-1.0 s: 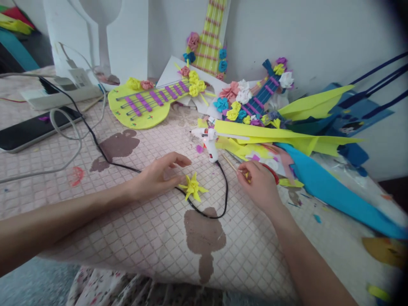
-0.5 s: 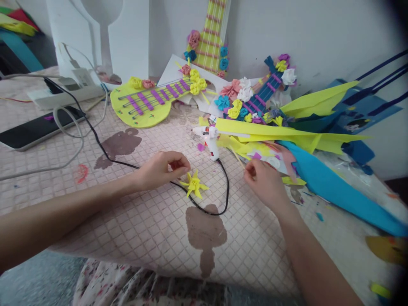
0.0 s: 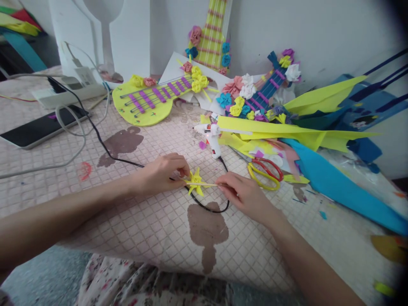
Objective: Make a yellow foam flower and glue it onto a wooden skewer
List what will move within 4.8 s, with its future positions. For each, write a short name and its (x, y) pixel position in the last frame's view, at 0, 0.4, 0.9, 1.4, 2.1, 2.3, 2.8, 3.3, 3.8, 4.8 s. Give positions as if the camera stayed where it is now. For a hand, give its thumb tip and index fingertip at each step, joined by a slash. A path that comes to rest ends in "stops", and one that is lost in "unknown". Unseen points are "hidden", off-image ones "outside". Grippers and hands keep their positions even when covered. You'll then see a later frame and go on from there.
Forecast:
wooden skewer: (204, 184) (205, 190) (202, 193) (204, 191) (193, 189) stops
left hand: (185, 181)/(188, 179) (182, 173)/(189, 174) (193, 193)/(199, 192) (193, 190)/(198, 191) (189, 185)/(193, 178) (190, 187)/(192, 183) stops
right hand: (223, 188)/(217, 187) (217, 191)/(212, 191) (213, 194)/(211, 195) (211, 194)/(209, 194) (202, 197)/(205, 202) (202, 197)/(204, 202) (202, 197)/(204, 203) (202, 196)/(204, 203) (202, 196)/(204, 202) (202, 196)/(201, 201)

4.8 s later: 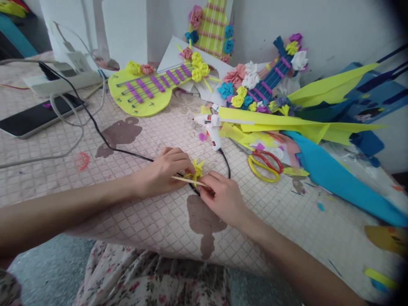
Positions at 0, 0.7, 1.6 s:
wooden skewer: (192, 182) (225, 169) (217, 175)
left hand: (190, 178)/(192, 177) (193, 179)/(195, 182) (196, 179)/(199, 180)
right hand: (201, 187)/(200, 191) (220, 172)/(225, 174) (212, 181)/(213, 184)

